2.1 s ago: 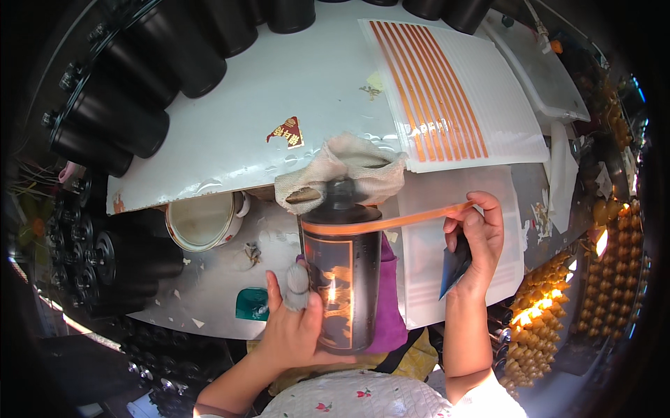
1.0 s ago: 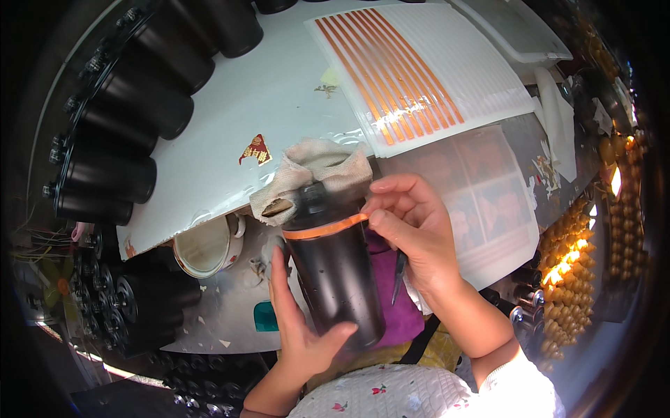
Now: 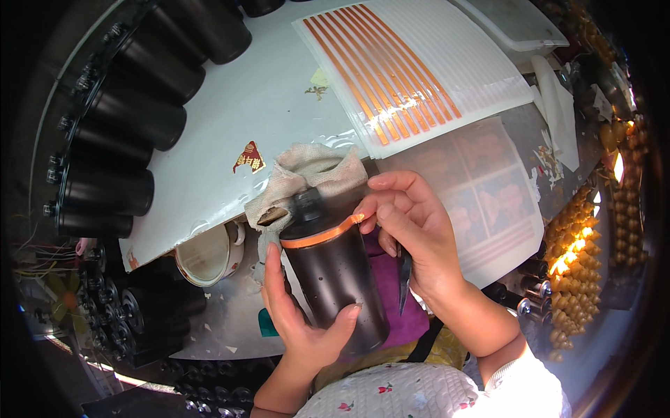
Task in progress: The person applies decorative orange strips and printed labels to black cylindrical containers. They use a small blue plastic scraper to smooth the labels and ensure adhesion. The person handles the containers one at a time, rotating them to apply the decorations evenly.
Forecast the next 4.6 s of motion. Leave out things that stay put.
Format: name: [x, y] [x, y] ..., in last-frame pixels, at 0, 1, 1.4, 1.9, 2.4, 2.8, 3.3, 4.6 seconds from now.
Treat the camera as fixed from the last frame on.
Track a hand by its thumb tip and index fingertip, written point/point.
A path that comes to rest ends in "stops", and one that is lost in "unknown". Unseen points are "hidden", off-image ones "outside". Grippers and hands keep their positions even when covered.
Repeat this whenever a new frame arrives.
black bottle with printed label: [333, 280] [331, 275] [323, 276] [319, 275] [320, 277] [321, 276] [330, 279] [326, 274]
orange decorative strip: [320, 237] [321, 235] [325, 235] [324, 233] [324, 235] [324, 235] [321, 236] [296, 227]
blue plastic scraper: [404, 280] [400, 276] hidden hidden hidden hidden hidden [359, 217]
left hand: [359, 305]/[269, 249] [358, 305]/[346, 248] [355, 319]/[265, 243] [355, 318]/[267, 242] [348, 302]/[267, 236] [350, 301]/[271, 236] [354, 310]/[265, 244] [368, 333]/[334, 316]
right hand: [373, 215]/[375, 182] [374, 209]/[372, 182] [346, 277]/[326, 237] [334, 292]/[315, 241] [333, 298]/[312, 244] [341, 294]/[314, 244] [357, 277]/[364, 204] [368, 225]/[376, 187]

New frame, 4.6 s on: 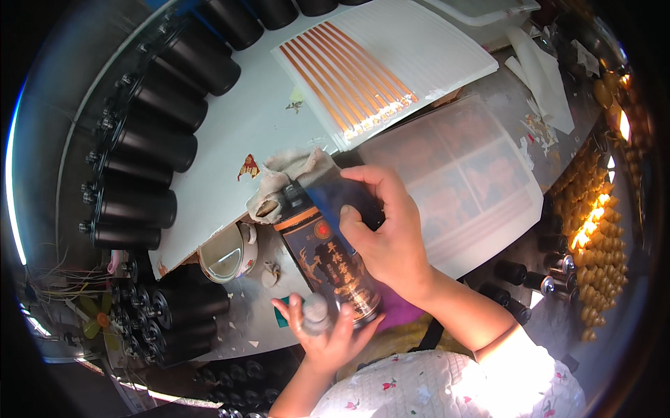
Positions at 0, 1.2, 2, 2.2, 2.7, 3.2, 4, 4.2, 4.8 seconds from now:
black bottle with printed label: [328, 259] [330, 259] [330, 258] [332, 256] [340, 259] [344, 261] [325, 256] [333, 252] [333, 254]
orange decorative strip: [297, 219] [301, 216] [309, 213] [316, 209] hidden hidden [299, 205] [306, 198] [304, 199]
orange decorative strip: [375, 59] [375, 59] [375, 59] [375, 59] [375, 59] [375, 59] [375, 59] [387, 53] [475, 129]
blue plastic scraper: [340, 201] [345, 195] [370, 256] [370, 248] hidden hidden [444, 171] [412, 136] [557, 192]
left hand: [374, 314]/[334, 294] [378, 310]/[321, 277] [331, 275]/[270, 230] [337, 268]/[298, 218] [324, 248]/[305, 191] [361, 246]/[322, 179] [373, 309]/[291, 266] [376, 303]/[297, 261] [366, 300]/[301, 261]
right hand: [350, 206]/[352, 173] [354, 203]/[353, 168] [358, 219]/[358, 222] [351, 247]/[355, 231] [353, 270]/[353, 225] [351, 269]/[354, 222] [431, 124]/[425, 131] [413, 86]/[414, 103] [556, 123]/[557, 112]

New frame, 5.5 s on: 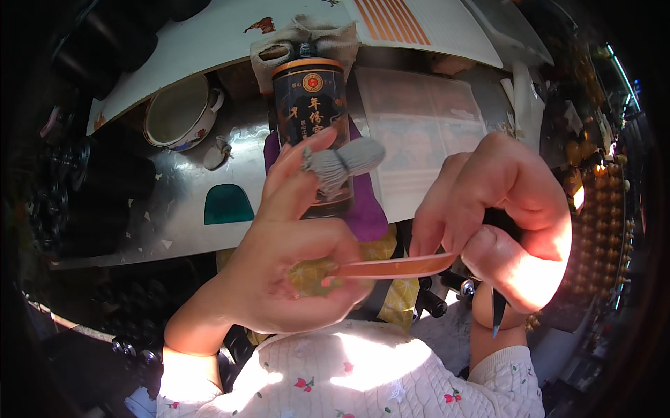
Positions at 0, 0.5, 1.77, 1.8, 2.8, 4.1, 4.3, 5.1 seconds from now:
black bottle with printed label: [313, 127] [313, 127] [313, 127] [313, 127] [313, 127] [357, 120] [344, 117] [316, 130]
orange decorative strip: [393, 269] [344, 208] [329, 213] [331, 213] [325, 215] [337, 209] [354, 202] [355, 190]
blue plastic scraper: [498, 308] [447, 237] hidden hidden hidden hidden [389, 215] [410, 229]
left hand: [345, 285]/[344, 261] [288, 228]/[276, 228] [288, 223]/[283, 227] [288, 223]/[283, 226] [331, 276]/[313, 238] [353, 248]/[366, 209] [337, 212]/[326, 168] [315, 260]/[266, 208]
right hand: [450, 241]/[453, 232] [444, 187]/[441, 193] [422, 183]/[416, 164] [410, 186]/[404, 170] [369, 204]/[378, 208] [365, 204]/[369, 204] [360, 208]/[365, 207] [374, 226]/[384, 223]

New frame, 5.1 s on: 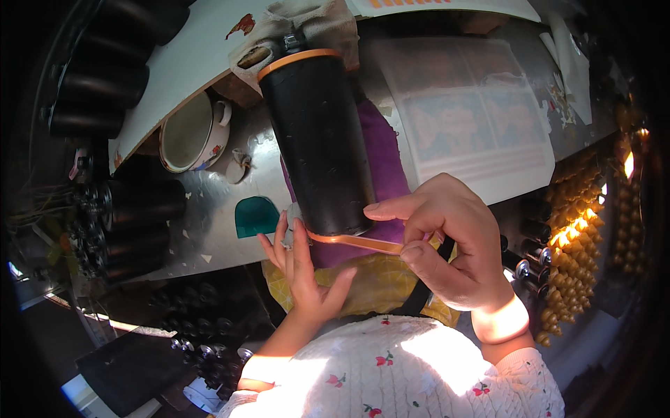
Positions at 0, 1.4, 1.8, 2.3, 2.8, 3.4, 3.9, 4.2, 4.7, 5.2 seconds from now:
orange decorative strip: [351, 240] [383, 213] [350, 232] [347, 231] [353, 236] [346, 235] [350, 233] [347, 234] stops
blue plastic scraper: [446, 248] [440, 263] [428, 262] [417, 267] [425, 279] [422, 275] [420, 228] [417, 229] [414, 244] [412, 260]
left hand: [352, 264]/[293, 218] [388, 262]/[375, 236] [356, 235]/[283, 173] [346, 232]/[280, 183] [332, 249]/[319, 231] [346, 249]/[305, 220] [356, 224]/[318, 172] [357, 224]/[313, 171] [348, 233]/[272, 176] [338, 250]/[268, 172]
right hand: [402, 246]/[416, 241] [411, 206]/[417, 213] [395, 217]/[400, 217] [388, 217]/[395, 217] [382, 240]/[395, 231] [387, 225]/[397, 219] [384, 220]/[395, 219] [382, 220]/[396, 218] [359, 265]/[340, 249] [375, 248]/[383, 189]

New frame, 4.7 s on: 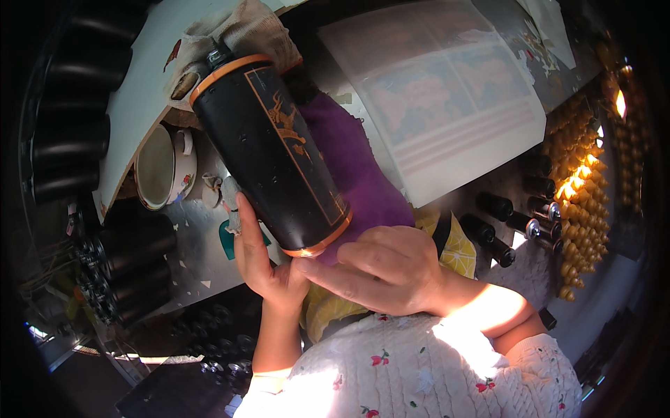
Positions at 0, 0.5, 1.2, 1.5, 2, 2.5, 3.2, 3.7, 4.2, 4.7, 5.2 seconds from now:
orange decorative strip: [322, 243] [321, 244] [322, 241] [324, 240] [320, 238] [323, 240] [324, 237] [311, 246] stops
blue plastic scraper: [397, 240] [397, 258] hidden hidden hidden hidden [455, 143] [360, 215] [362, 207] stops
left hand: [328, 239]/[238, 197] [316, 261]/[234, 194] [306, 238]/[240, 185] [315, 238]/[238, 185] [327, 232]/[237, 184] [319, 241]/[231, 184] [346, 239]/[241, 177] [328, 233]/[237, 182] [335, 243]/[234, 186] [319, 242]/[231, 195] [318, 253]/[228, 203]
right hand: [346, 269]/[317, 261] [358, 250]/[347, 190] [343, 227]/[336, 147] [347, 224]/[336, 151] [344, 224]/[335, 150] [340, 228]/[338, 155] [477, 125]/[448, 106] [355, 228]/[365, 191] [358, 220]/[365, 186] stops

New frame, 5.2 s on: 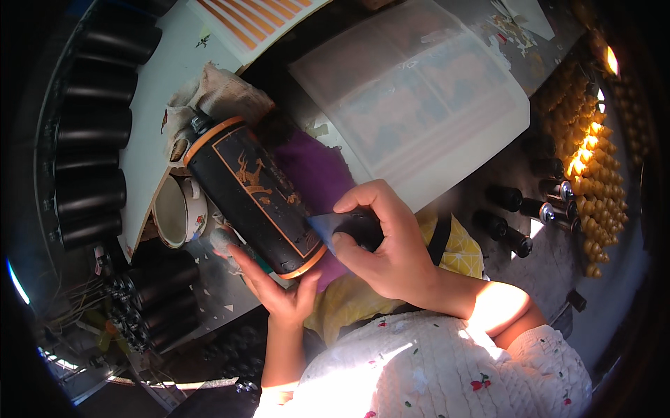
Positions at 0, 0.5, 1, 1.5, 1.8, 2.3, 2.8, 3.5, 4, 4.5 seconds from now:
black bottle with printed label: [255, 195] [263, 187] [518, 268] [516, 138] hidden hidden hidden hidden hidden hidden
orange decorative strip: [210, 134] [222, 135] [507, 274] hidden hidden hidden hidden hidden hidden hidden
blue plastic scraper: [343, 228] [357, 164] hidden hidden hidden hidden hidden hidden hidden hidden
plain black bottle: hidden outside outside outside outside outside [182, 3] [280, 177] stops
left hand: [312, 270]/[230, 236] [262, 206]/[212, 176] [262, 289]/[168, 223] [274, 209]/[165, 192] [220, 112]/[141, 60] unknown
right hand: [342, 234]/[344, 205] [301, 122]/[290, 109] [519, 272]/[542, 256] [522, 135]/[531, 138] [512, 143]/[527, 139] [524, 197]/[528, 196] [497, 133]/[496, 84] [381, 177]/[363, 148] [422, 213]/[412, 190] [421, 206]/[418, 195]

